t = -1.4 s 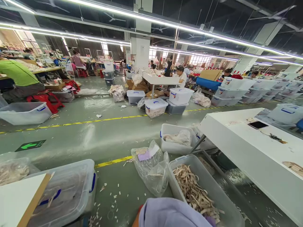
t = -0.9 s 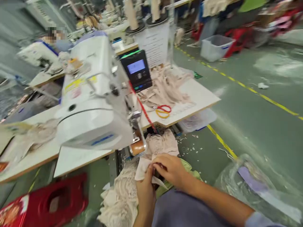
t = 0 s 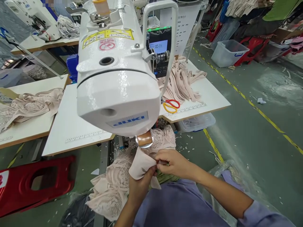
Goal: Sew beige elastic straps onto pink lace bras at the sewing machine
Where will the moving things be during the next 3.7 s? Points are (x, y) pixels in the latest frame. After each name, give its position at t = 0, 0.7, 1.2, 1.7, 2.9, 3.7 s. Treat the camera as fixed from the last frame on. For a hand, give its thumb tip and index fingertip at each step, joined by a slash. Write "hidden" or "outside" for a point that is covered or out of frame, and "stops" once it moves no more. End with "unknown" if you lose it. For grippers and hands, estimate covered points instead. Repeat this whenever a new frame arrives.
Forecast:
pink lace bra: (146, 161) (148, 157) (150, 157) (152, 158) (141, 147) (139, 149)
left hand: (155, 165)/(154, 166) (156, 161)/(152, 160) (161, 162)/(158, 157) (163, 156)/(158, 157) (144, 153)/(147, 141) (146, 154)/(147, 139)
right hand: (159, 165)/(157, 169) (164, 158)/(161, 157) (163, 162)/(160, 159) (162, 158)/(160, 160) (150, 140)/(157, 140) (155, 138)/(148, 137)

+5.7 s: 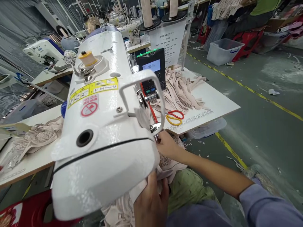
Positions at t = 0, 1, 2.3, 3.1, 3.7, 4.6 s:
pink lace bra: (159, 172) (163, 182) (161, 183) (155, 187) (155, 189) (152, 188)
red and yellow scissors: (173, 117) (173, 117) (173, 117) (185, 148) (172, 199) (165, 198)
left hand: (156, 179)/(147, 160) (187, 213)/(172, 188) (159, 187)/(163, 197) (146, 186)/(151, 190) (150, 188)/(153, 195) (145, 187)/(149, 196)

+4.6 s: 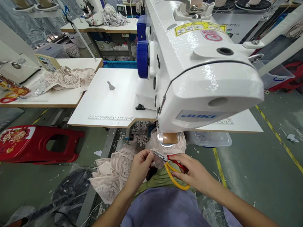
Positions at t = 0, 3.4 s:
pink lace bra: (160, 154) (171, 146)
red and yellow scissors: (171, 165) (204, 111)
left hand: (156, 151)/(154, 159) (163, 154)/(164, 137)
right hand: (173, 171)/(167, 159) (171, 120)/(169, 117)

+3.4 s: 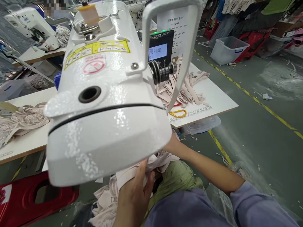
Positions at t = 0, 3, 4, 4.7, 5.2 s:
pink lace bra: (149, 167) (161, 152) (167, 144) stops
pink lace bra: hidden outside (179, 207) (196, 183) (183, 174)
left hand: (150, 172)/(146, 153) outside (115, 207)/(111, 199) (176, 164)/(173, 170) (166, 171)/(166, 165)
right hand: (148, 132)/(145, 130) (154, 155)/(156, 152) (184, 217)/(195, 209) (184, 138)/(185, 139) (181, 79)/(179, 88)

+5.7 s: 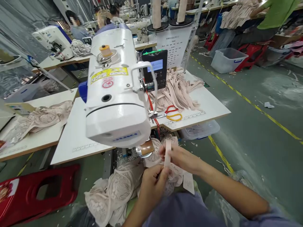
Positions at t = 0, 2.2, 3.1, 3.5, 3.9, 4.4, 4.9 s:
pink lace bra: (169, 173) (154, 169) (158, 165) (154, 160) (155, 161) (156, 159) (159, 154)
beige elastic strap: (168, 154) hidden hidden (144, 145) (142, 145) (144, 144) hidden
left hand: (169, 166)/(173, 178) (144, 151)/(148, 147) (145, 154)/(150, 150) (141, 156)/(144, 153) (145, 156)/(147, 153) (144, 155)/(144, 150) (156, 159)/(151, 146)
right hand: (166, 148)/(161, 151) (146, 130)/(144, 131) (144, 131)/(143, 130) (142, 130)/(139, 128) (143, 130)/(141, 129) (146, 129)/(146, 129) (145, 130)/(145, 130)

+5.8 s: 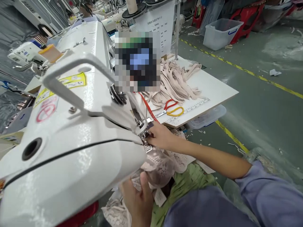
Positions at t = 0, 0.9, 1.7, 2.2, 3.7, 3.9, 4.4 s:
pink lace bra: (160, 167) (157, 177) (213, 191) (169, 180) (175, 203) (180, 206) (178, 201)
beige elastic strap: hidden hidden (189, 129) (207, 134) (162, 196) (162, 200) (161, 193)
left hand: (141, 172)/(134, 163) (139, 168)/(141, 182) (203, 198)/(201, 211) (138, 178)/(139, 175) (154, 199)/(161, 202) (156, 201)/(162, 203) (157, 187)/(160, 188)
right hand: (145, 137)/(140, 136) (145, 137)/(142, 137) (197, 126)/(204, 127) (213, 103)/(218, 108) (168, 206)/(168, 213) (167, 206)/(170, 214) (167, 193)/(160, 200)

